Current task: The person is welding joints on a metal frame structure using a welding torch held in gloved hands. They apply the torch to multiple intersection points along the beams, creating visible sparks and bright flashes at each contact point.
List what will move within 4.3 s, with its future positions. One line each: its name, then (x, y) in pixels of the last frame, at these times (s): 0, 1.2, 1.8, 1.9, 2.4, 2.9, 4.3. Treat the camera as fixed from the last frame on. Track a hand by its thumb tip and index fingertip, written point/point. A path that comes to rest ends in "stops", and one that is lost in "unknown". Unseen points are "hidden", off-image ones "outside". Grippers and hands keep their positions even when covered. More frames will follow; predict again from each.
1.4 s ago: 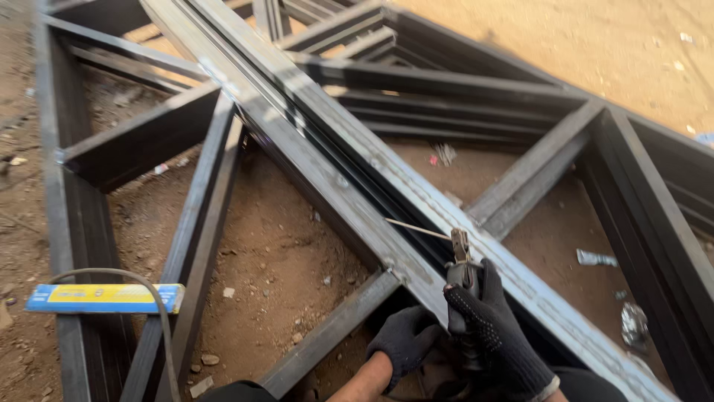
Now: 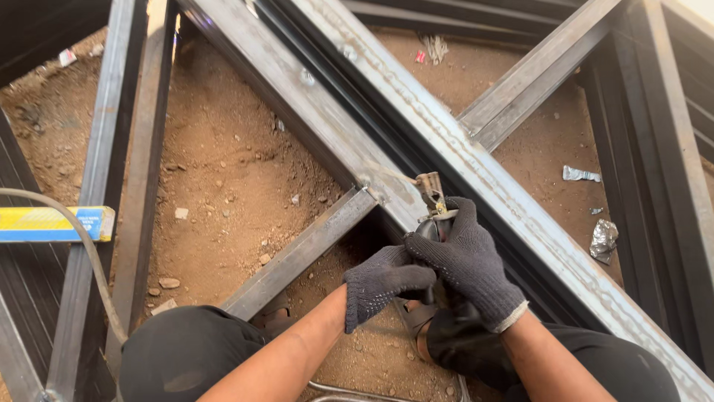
welding electrode holder with rod: (436, 223) (436, 241) (431, 239) stops
left hand: (433, 275)/(442, 265) (440, 295)/(440, 289) (436, 292)/(438, 282) (439, 291)/(441, 282) (439, 286)/(437, 281) (437, 285)/(438, 282) (436, 292)/(436, 287)
right hand: (408, 243)/(448, 208) (408, 259)/(460, 204) (406, 255)/(453, 201) (402, 253)/(450, 199) (403, 253)/(452, 199) (402, 251)/(451, 202) (401, 258)/(449, 201)

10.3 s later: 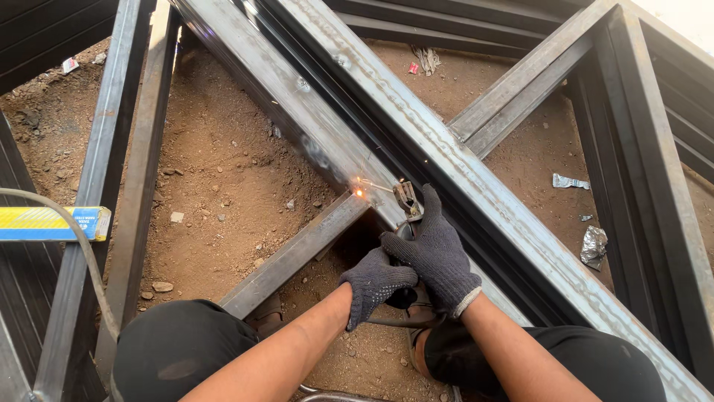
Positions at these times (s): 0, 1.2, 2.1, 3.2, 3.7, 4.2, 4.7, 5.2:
left hand: (417, 276)/(419, 259) (417, 274)/(419, 264) (415, 277)/(414, 269) (416, 278)/(416, 267) (415, 276)/(413, 270) (415, 277)/(413, 264) (415, 277)/(413, 272) (416, 276)/(414, 273)

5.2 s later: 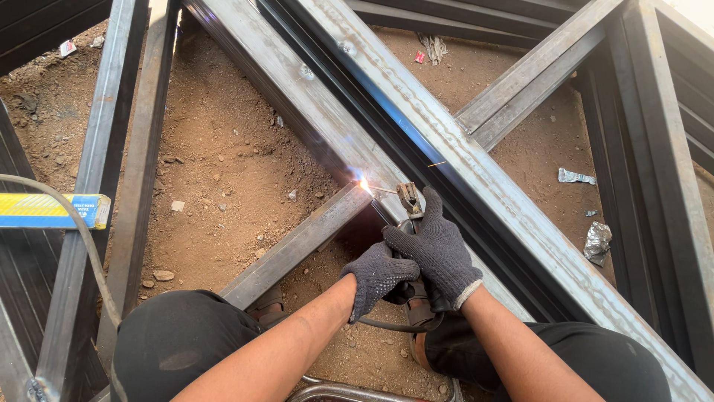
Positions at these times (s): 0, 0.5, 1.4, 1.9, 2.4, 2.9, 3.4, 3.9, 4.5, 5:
welding electrode holder with rod: (414, 223) (417, 220) (414, 222) (415, 220) (414, 222) (415, 213) stops
left hand: (419, 269)/(417, 266) (420, 268)/(418, 258) (421, 268)/(420, 264) (419, 266)/(419, 257) (420, 266)/(418, 264) (418, 262)/(422, 251) (416, 254)/(415, 250) stops
right hand: (382, 234)/(432, 189) (385, 229)/(436, 185) (385, 232)/(432, 188) (386, 230)/(436, 186) (382, 231)/(432, 186) (388, 224)/(436, 179) (382, 220)/(430, 174) stops

